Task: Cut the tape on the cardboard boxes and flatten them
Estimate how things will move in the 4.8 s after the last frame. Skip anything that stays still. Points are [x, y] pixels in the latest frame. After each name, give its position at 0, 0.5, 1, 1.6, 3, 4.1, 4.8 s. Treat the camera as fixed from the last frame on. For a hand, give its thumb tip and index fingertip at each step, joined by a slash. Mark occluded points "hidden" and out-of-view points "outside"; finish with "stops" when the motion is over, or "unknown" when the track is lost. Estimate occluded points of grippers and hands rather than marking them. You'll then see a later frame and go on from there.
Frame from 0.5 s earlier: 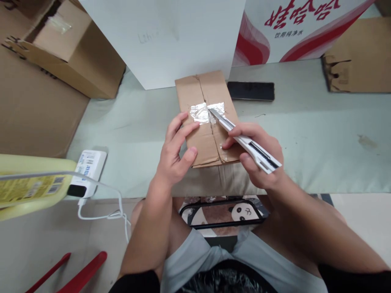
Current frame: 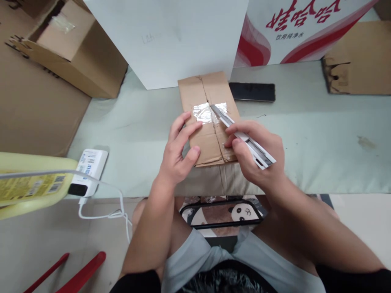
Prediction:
small brown cardboard box: [210, 119] [210, 119] [210, 119] [210, 119] [210, 119] [210, 119] [201, 114]
silver utility knife: [243, 138] [241, 136] [238, 137] [241, 130] [261, 141] [310, 139] [246, 123]
left hand: [200, 150]/[202, 125] [199, 149]/[202, 125] [199, 149]/[202, 125] [198, 149]/[201, 123] [198, 147]/[201, 123] [197, 150]/[197, 123] [198, 163]/[175, 113]
right hand: [232, 141]/[224, 138] [230, 139]/[222, 123] [231, 140]/[224, 125] [228, 135]/[220, 121] [243, 141]/[226, 136] [291, 138]/[273, 134] [245, 137]/[242, 120]

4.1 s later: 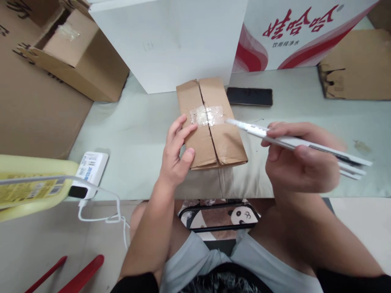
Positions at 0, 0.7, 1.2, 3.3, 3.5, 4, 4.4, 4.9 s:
small brown cardboard box: [208, 124] [199, 119] [186, 119] [211, 134] [173, 115] [198, 135] [193, 132] [201, 123]
silver utility knife: [299, 146] [243, 127] [248, 154] stops
left hand: [195, 155]/[196, 127] [195, 167]/[174, 119] [138, 131]/[149, 123] [173, 173]/[143, 115] [129, 126]/[139, 119] [144, 123]/[151, 128] [133, 121]/[146, 128] [142, 125]/[160, 125]
right hand: [284, 144]/[267, 140] [243, 140]/[240, 124] [239, 136]/[233, 139] unknown

